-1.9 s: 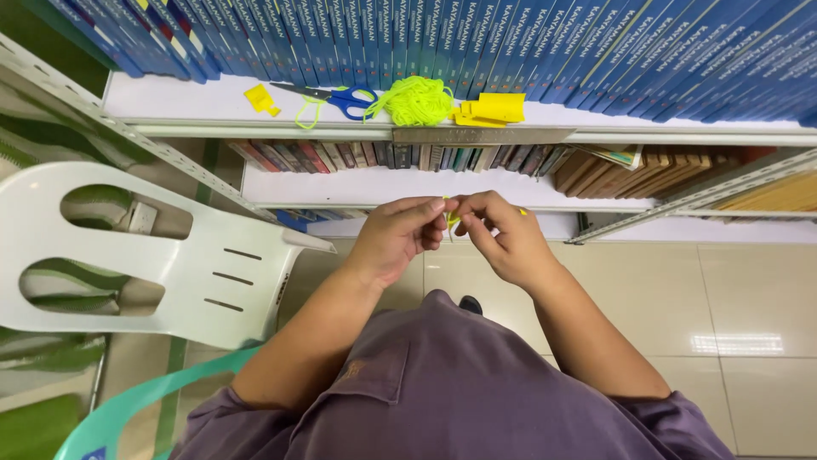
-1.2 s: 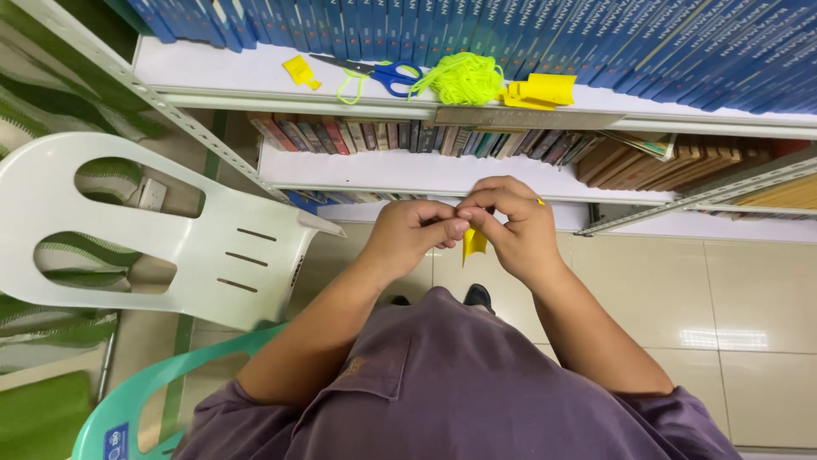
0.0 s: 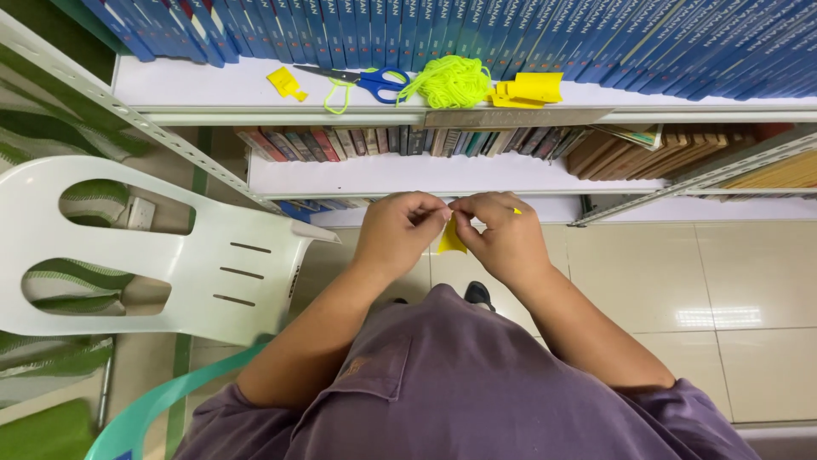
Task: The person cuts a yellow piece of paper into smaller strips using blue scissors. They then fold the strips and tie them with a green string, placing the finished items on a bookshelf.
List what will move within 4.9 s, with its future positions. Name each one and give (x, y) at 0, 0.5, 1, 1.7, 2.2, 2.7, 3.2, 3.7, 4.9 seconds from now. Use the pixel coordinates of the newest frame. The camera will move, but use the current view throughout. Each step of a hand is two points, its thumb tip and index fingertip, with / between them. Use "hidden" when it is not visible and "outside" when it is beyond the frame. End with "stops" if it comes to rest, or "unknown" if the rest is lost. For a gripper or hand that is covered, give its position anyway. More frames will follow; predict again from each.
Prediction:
yellow paper tag: (451, 239) (457, 244) (453, 225) (465, 202) (437, 222) (456, 231) (479, 223) (458, 231) (455, 247)
short green string: hidden hidden (454, 211) (448, 198) (434, 214) (441, 213) (447, 212) hidden (445, 211)
left hand: (445, 212)/(440, 209) (433, 210)/(436, 217) (442, 215)/(444, 211) (429, 205)/(425, 202) (420, 195)/(428, 208) (433, 214)/(444, 217) (440, 222)/(443, 218) (438, 221)/(434, 221) (432, 212)/(440, 209)
right hand: (459, 217)/(459, 207) (454, 223)/(452, 215) (470, 204)/(461, 202) (473, 193)/(473, 188) (456, 231)/(449, 217) (457, 214)/(455, 209) (454, 223)/(451, 201) (448, 223)/(448, 212) (455, 214)/(459, 206)

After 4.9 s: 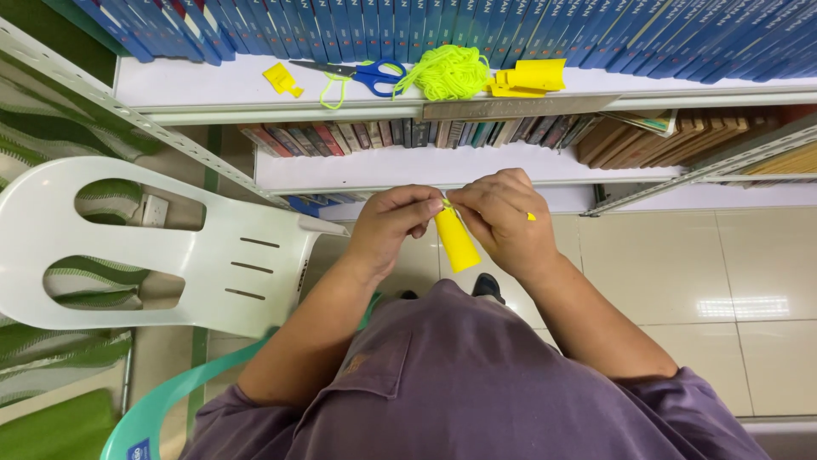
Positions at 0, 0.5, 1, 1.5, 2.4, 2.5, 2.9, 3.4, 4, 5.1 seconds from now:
yellow paper tag: (456, 239) (443, 239) (453, 231) (465, 226) (462, 185) (471, 190) (506, 197) (475, 220) (360, 205) (211, 97)
short green string: (446, 203) (446, 202) (448, 200) (453, 198) (458, 177) (475, 194) hidden hidden hidden (220, 70)
left hand: (433, 204)/(441, 201) (441, 209)/(442, 200) (439, 206)/(436, 196) (440, 207)/(437, 199) (456, 206)/(455, 198) (469, 208)/(467, 197) (493, 209)/(500, 194) (466, 217)/(459, 189) (350, 210)/(343, 200) (351, 133)/(342, 113)
right hand: (456, 206)/(459, 197) (460, 208)/(456, 198) (470, 205)/(463, 182) (467, 197)/(471, 190) (454, 229)/(465, 181) (468, 212)/(471, 187) (494, 209)/(483, 197) (480, 209)/(475, 202) (394, 182)/(389, 161) (384, 160)/(387, 152)

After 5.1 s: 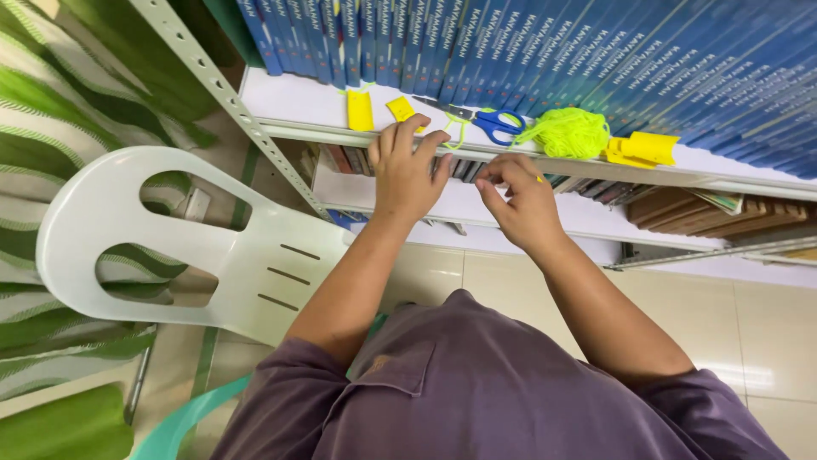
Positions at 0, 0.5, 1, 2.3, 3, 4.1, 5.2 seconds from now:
yellow paper tag: hidden hidden hidden hidden hidden (585, 149) (666, 190)
short green string: hidden hidden hidden (746, 176) (666, 187) (653, 191) (688, 170)
left hand: (447, 158)/(444, 139) (445, 152)/(444, 126) (481, 138)/(478, 115) (636, 170)/(628, 161) (690, 207)/(686, 202) (605, 159)/(602, 155) (661, 180)/(674, 167)
right hand: (480, 186)/(483, 180) (501, 185)/(504, 182) (561, 194)/(562, 190) (777, 168)/(772, 171) (676, 212)/(672, 210) (656, 203)/(656, 193) (688, 189)/(696, 179)

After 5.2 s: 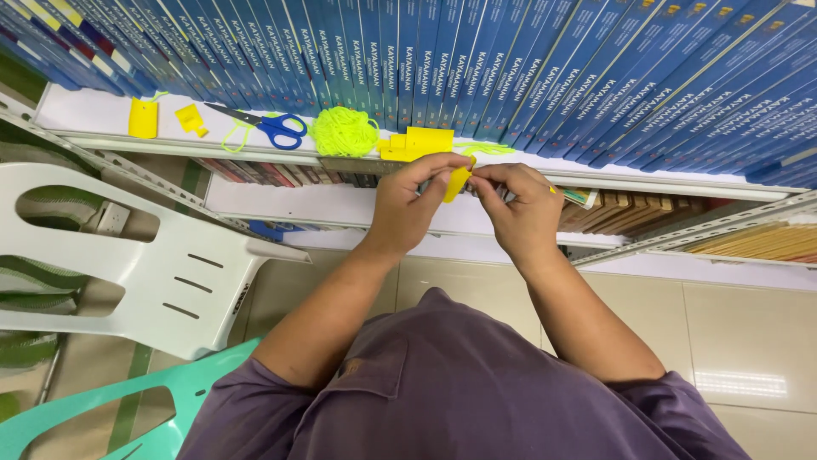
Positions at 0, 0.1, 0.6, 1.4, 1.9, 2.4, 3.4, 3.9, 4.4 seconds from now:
yellow paper tag: (456, 183) (455, 186) (457, 198) (463, 207) (425, 231) (368, 236) (344, 248) (341, 241) (340, 231)
short green string: (471, 164) (463, 162) (474, 175) (461, 214) (422, 235) hidden hidden (351, 248) (345, 239)
left hand: (449, 174)/(463, 161) (441, 173)/(463, 151) (457, 184)/(462, 162) (437, 199)/(436, 191) (415, 239)/(422, 227) (365, 232)/(365, 239) (352, 268)/(360, 266) (344, 260)/(349, 253) (341, 255)/(341, 256)
right hand: (474, 181)/(478, 171) (476, 180)/(481, 172) (472, 188)/(484, 178) (472, 218)/(477, 211) (436, 229)/(433, 225) (389, 243)/(372, 236) (359, 266)/(362, 258) (352, 262)/(350, 239) (349, 253)/(364, 237)

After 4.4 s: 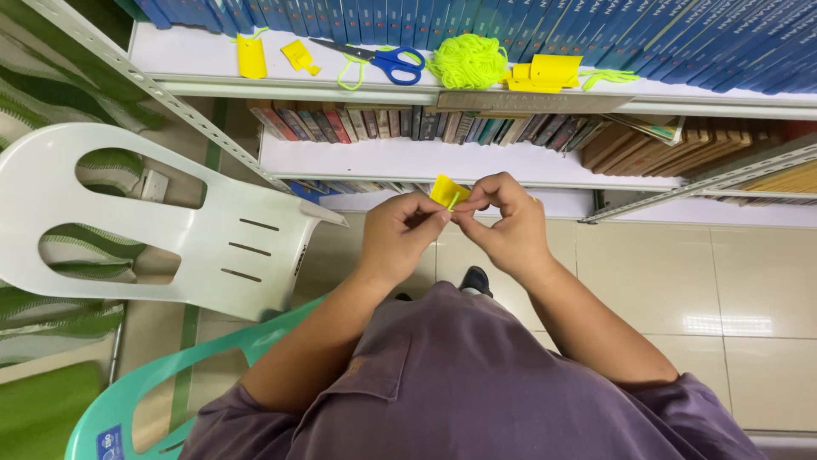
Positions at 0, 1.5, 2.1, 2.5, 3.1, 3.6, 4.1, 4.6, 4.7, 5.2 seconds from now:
yellow paper tag: (448, 192) (446, 188) (456, 201) (447, 234) (478, 244) (470, 243) (462, 238) (459, 226) (459, 228) (460, 197)
left hand: (449, 218)/(447, 218) (445, 208)/(450, 204) (443, 208)/(436, 199) (437, 201)/(445, 211) (457, 226)/(459, 223) (450, 219)/(445, 218) (447, 212)/(443, 211) (448, 201)/(454, 197) (448, 200)/(454, 194) (433, 195)/(434, 192)
right hand: (456, 215)/(476, 198) (461, 213)/(462, 206) (476, 202)/(481, 202) (462, 233)/(461, 222) (463, 214)/(459, 199) (460, 224)/(457, 209) (463, 214)/(461, 205) (468, 200)/(468, 194) (469, 201)/(466, 190) (477, 191)/(480, 182)

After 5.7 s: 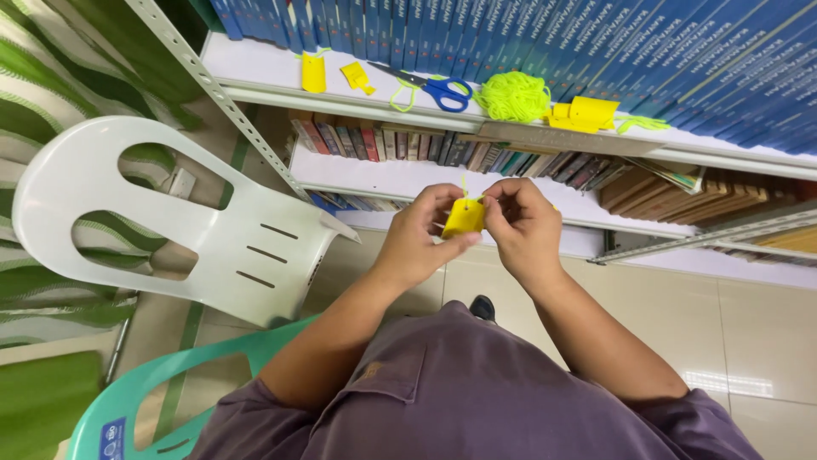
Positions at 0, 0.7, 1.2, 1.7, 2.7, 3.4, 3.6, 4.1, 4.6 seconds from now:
yellow paper tag: (465, 217) (318, 65) (302, 82) stops
yellow paper tag: (594, 112) (594, 112) (594, 112) (594, 112) (594, 112) (611, 123) (608, 113) (625, 116) (624, 146)
short green string: (466, 197) (335, 54) (345, 62) hidden hidden hidden hidden hidden hidden
left hand: (478, 243)/(463, 194) (296, 138)/(277, 120) (331, 139)/(311, 120) (479, 166)/(472, 143) (572, 151)/(574, 141) (577, 128)/(575, 119) (574, 119)/(569, 112) (574, 143)/(604, 127) (596, 169)/(619, 125)
right hand: (487, 201)/(492, 196) (334, 60)/(337, 49) (341, 68)/(345, 51) (527, 143)/(535, 137) (599, 153)/(593, 138) (633, 135)/(643, 125) (630, 135)/(632, 123) (663, 112)/(664, 103) (659, 117)/(656, 116)

